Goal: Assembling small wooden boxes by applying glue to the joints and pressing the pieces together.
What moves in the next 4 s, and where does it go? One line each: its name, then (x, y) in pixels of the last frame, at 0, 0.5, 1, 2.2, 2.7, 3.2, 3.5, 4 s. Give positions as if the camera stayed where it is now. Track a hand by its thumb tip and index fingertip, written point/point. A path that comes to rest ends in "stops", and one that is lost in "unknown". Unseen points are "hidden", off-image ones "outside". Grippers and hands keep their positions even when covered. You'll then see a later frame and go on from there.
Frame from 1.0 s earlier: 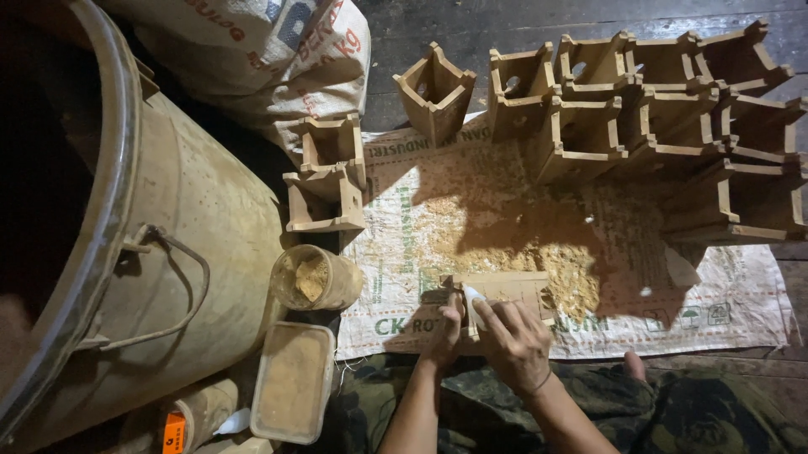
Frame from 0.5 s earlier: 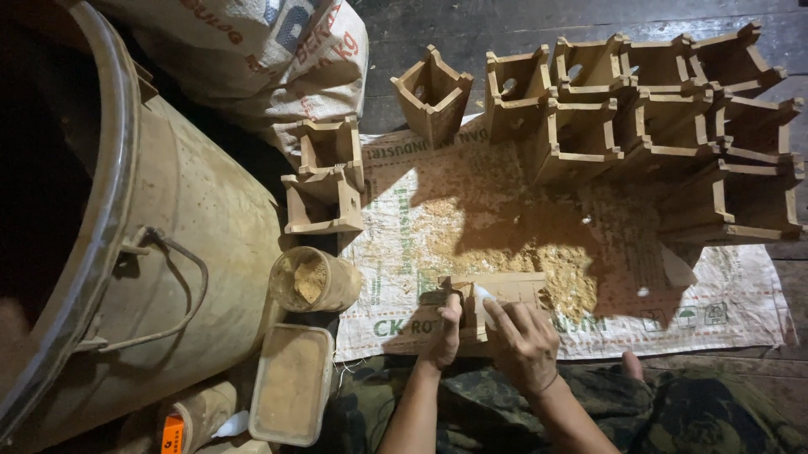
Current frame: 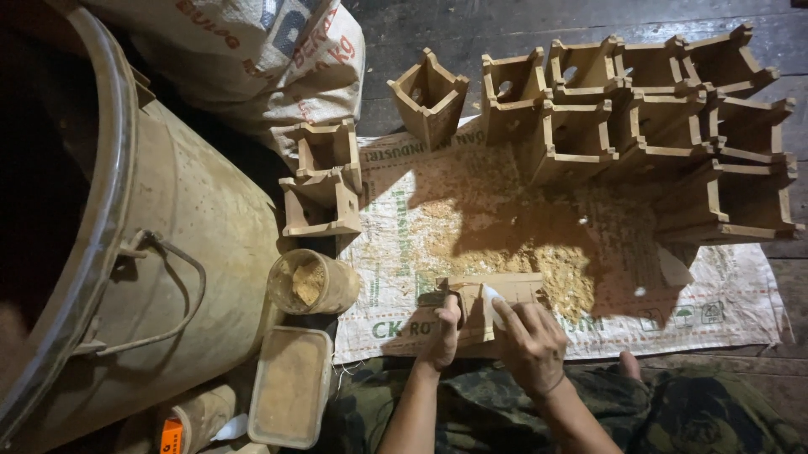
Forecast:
small white plastic scraper: (490, 304) (501, 303) (488, 304) (517, 303) (530, 300) (536, 297) (514, 300) (534, 299)
left hand: (442, 309)/(478, 301) (445, 306)/(468, 279) (443, 309)/(478, 300) (445, 307)/(465, 280) (445, 304)/(472, 284) (443, 306)/(475, 287) (441, 306)/(451, 289) (443, 305)/(466, 274)
right hand: (499, 309)/(494, 298) (506, 305)/(504, 301) (494, 310)/(492, 298) (523, 303)/(522, 302) (534, 299)/(531, 302) (542, 302)/(544, 298) (519, 308)/(521, 298) (538, 298)/(538, 300)

